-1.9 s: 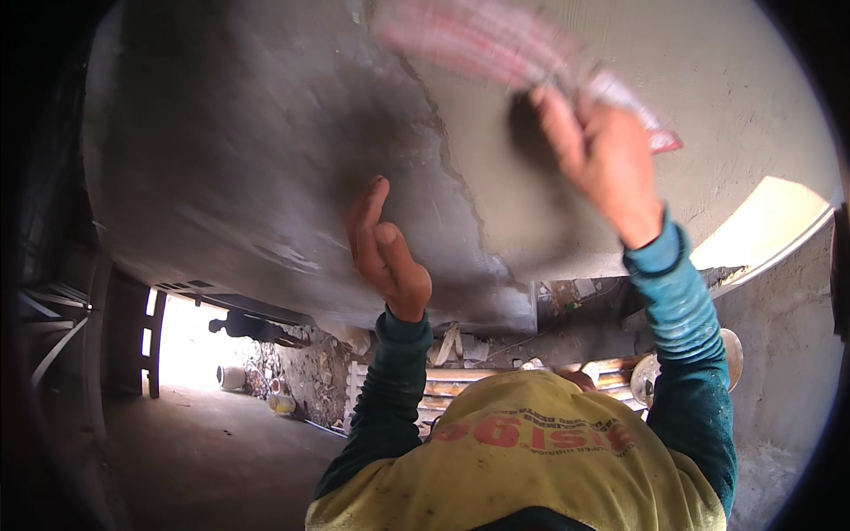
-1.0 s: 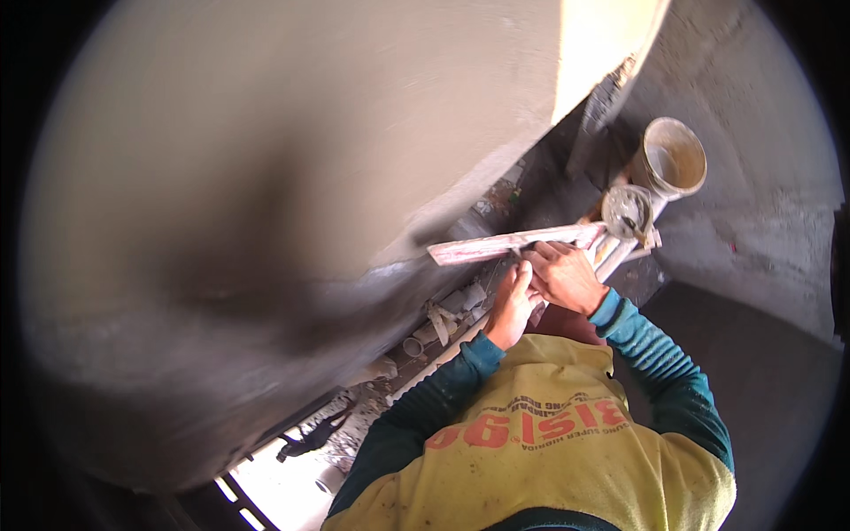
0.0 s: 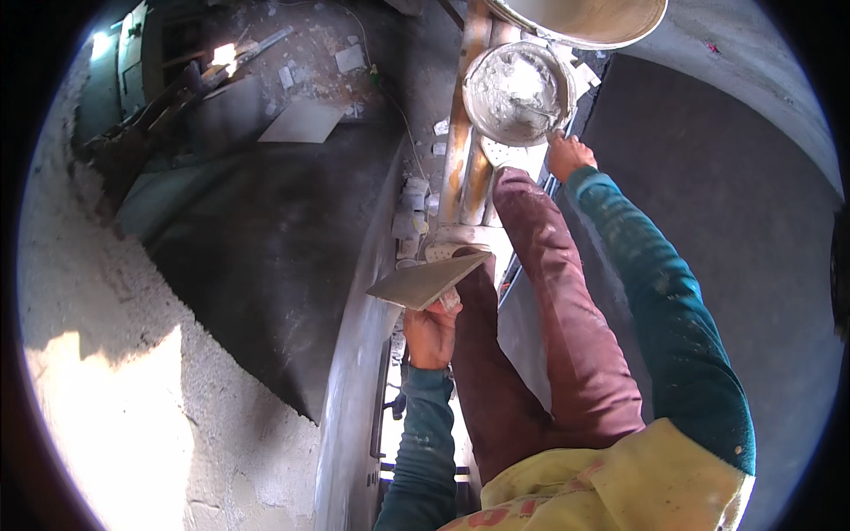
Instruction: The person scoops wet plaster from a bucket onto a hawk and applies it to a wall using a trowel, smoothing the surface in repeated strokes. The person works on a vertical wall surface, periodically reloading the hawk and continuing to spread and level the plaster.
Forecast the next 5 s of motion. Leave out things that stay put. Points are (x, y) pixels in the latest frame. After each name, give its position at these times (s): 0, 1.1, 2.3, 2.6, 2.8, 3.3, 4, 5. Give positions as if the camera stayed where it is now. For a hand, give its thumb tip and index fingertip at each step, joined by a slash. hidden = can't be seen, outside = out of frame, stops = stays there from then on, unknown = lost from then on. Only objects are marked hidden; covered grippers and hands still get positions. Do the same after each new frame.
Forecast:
red rectangular plastering float: (425, 281) (416, 273) (420, 200) (444, 177) (468, 169) (502, 159) (493, 190) (484, 335)
pointed trowel with wooden handle: (542, 125) (521, 131) (535, 144) (539, 158) (546, 194) (553, 269) (597, 168) (591, 213)
left hand: (422, 293)/(430, 281) (416, 283)/(414, 270) (414, 210)/(416, 191) (445, 190)/(446, 174) (482, 202)/(484, 190) (519, 215)/(517, 188) (492, 242)/(494, 207) (528, 364)/(509, 344)
right hand: (553, 154)/(557, 143) (517, 131)/(521, 151) (550, 152)/(548, 165) (576, 176)/(568, 187) (586, 251)/(576, 234) (557, 326)/(578, 280) (614, 254)/(612, 214) (608, 152)/(605, 137)

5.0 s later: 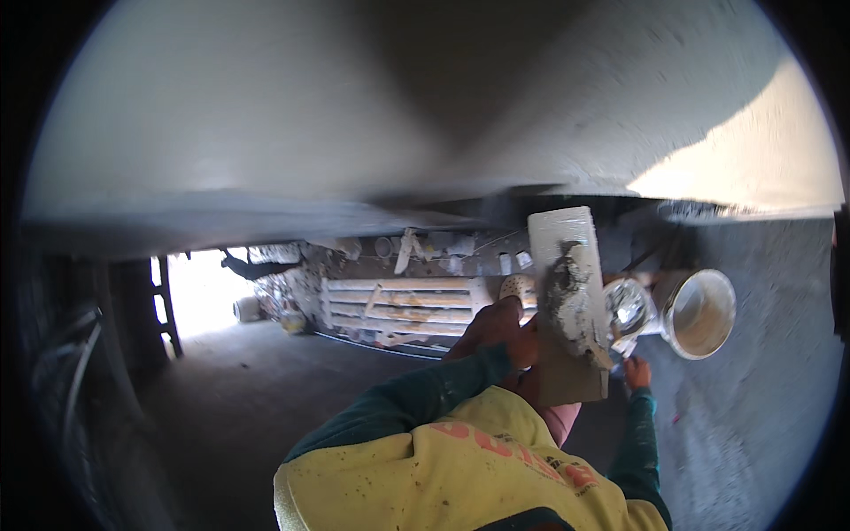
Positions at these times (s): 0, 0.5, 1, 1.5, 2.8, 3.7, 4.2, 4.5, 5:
red rectangular plastering float: (568, 305) (520, 240) (489, 203) (451, 185) hidden (454, 174) (675, 16) (552, 235) (521, 220)
pointed trowel with wooden handle: (623, 348) (620, 322) (620, 322) hidden hidden hidden hidden hidden hidden
left hand: (551, 343)/(558, 325) (542, 258)/(535, 244) (502, 211)/(496, 200) (469, 188)/(476, 185) (324, 234)/(337, 223) (324, 241)/(337, 234) (341, 227)/(354, 221) (357, 237)/(368, 231) (354, 269)/(363, 267)
right hand: (627, 360)/(631, 357) (694, 305)/(693, 303) (642, 282)/(642, 275) (518, 232)/(483, 209) unknown

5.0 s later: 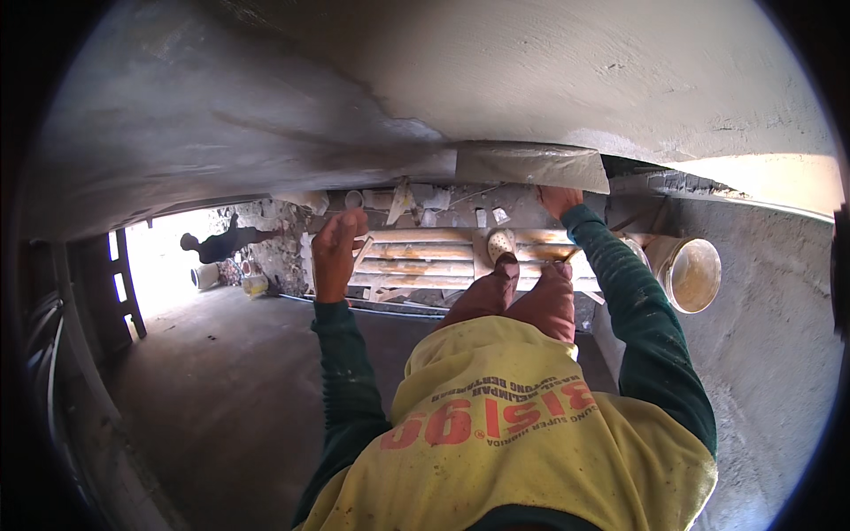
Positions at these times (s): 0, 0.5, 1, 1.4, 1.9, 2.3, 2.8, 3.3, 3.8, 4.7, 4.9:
red rectangular plastering float: (534, 167) (595, 97) (636, 130) (586, 166) (625, 115) hidden (553, 136) (695, 21) (659, 170) (652, 139) (699, 88)
left hand: (350, 215)/(358, 213) (376, 195)/(385, 191) (396, 214)/(405, 209) (453, 229)/(457, 225) (474, 232)/(478, 226) (488, 222)/(491, 215) (453, 238)/(458, 228) (462, 213)/(468, 208) (502, 208)/(503, 203) (517, 206)/(515, 205) (529, 189)/(527, 189)
right hand: (534, 185)/(538, 177) (602, 144)/(617, 147) (659, 179)/(662, 182) (586, 182)/(589, 170) (627, 160)/(644, 159) (805, 135)/(791, 109) (552, 162)/(562, 152) (692, 102)/(700, 86) (667, 202)/(668, 185) (651, 175)/(660, 172) (731, 156)/(728, 153)

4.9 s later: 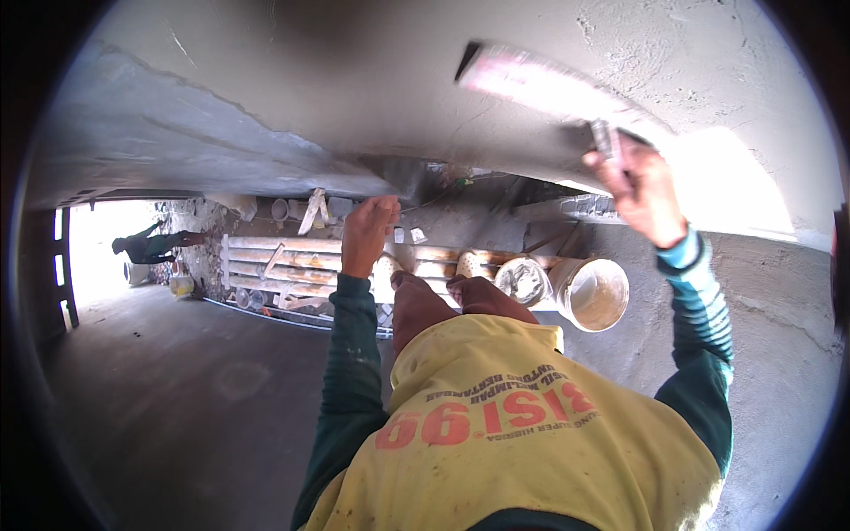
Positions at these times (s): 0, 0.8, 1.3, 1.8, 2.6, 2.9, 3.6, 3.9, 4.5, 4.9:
red rectangular plastering float: (571, 96) (476, 175) (509, 127) (752, 47) (406, 187) (396, 170) (438, 41) (410, 111) (410, 116) (421, 177)
left hand: (388, 199)/(394, 201) (362, 223)/(370, 219) (350, 228)/(359, 224) (357, 219)/(366, 213) (295, 285)/(303, 281) (289, 271)/(299, 269) (282, 248)/(292, 244) (245, 154)/(254, 145) (237, 135)/(252, 133) (243, 133)/(251, 126)
right hand: (603, 162)/(603, 160) (472, 197)/(476, 181) (505, 167)/(522, 161) (701, 109)/(700, 90) (408, 207)/(415, 199) (397, 186)/(405, 179) (415, 109)/(427, 92) (377, 176)/(375, 163) (391, 147)/(389, 147) (411, 198)/(418, 190)

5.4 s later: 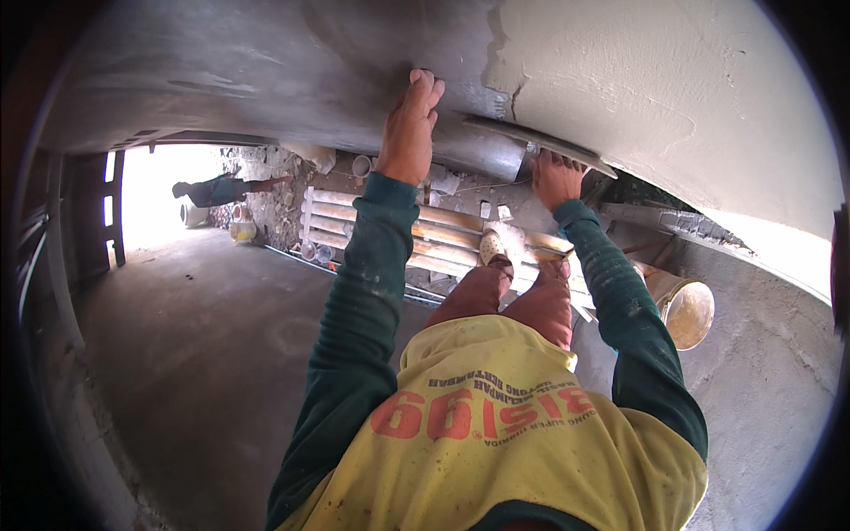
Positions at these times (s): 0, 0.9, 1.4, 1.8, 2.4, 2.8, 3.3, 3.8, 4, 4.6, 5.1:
red rectangular plastering float: (545, 143) hidden outside hidden (542, 151) (535, 123) hidden hidden hidden hidden (705, 12)
left hand: (424, 86)/(421, 74) (406, 72)/(418, 72) (395, 56)/(393, 50) (396, 14)/outside (389, 13)/outside (376, 27)/outside (320, 5)/outside outside outside unknown
right hand: (534, 159)/(544, 148) (803, 150)/(789, 129) (629, 54)/(609, 49) (808, 168)/(783, 142) (534, 169)/(544, 162) (530, 143)/(542, 139) (664, 15)/(695, 44) unknown

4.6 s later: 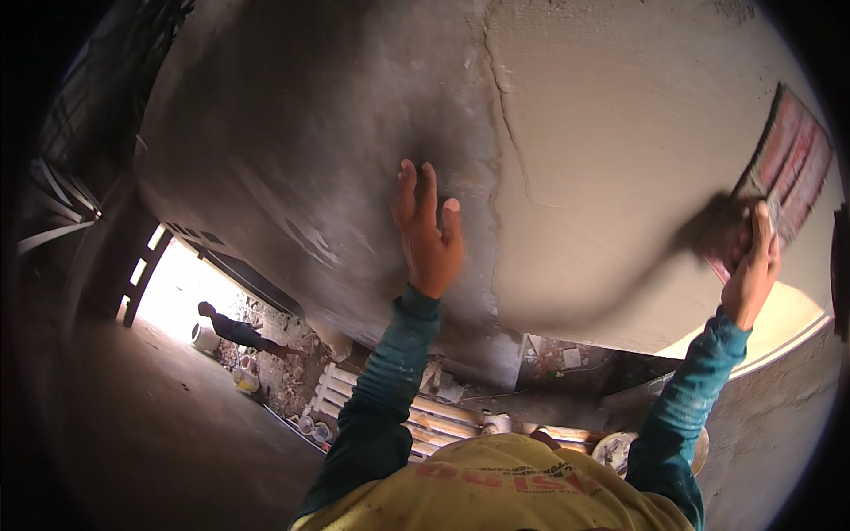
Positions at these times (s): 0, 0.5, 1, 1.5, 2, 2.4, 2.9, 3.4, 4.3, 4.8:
red rectangular plastering float: (777, 179) (587, 223) (610, 71) (697, 104) (645, 61) (708, 131) (528, 2) (540, 191) (684, 277) outside
left hand: (453, 203)/(428, 169) (440, 206)/(428, 169) (434, 210)/(427, 174) (437, 210)/(431, 174) (429, 178)/(413, 140) unknown
right hand: (756, 210)/(741, 210) (595, 259)/(605, 252) (634, 136)/(625, 124) (681, 145)/(662, 161) (631, 79)/(625, 93) (707, 179)/(701, 193) (573, 15)/(629, 20) (547, 198)/(577, 188) (674, 297)/(662, 281) outside

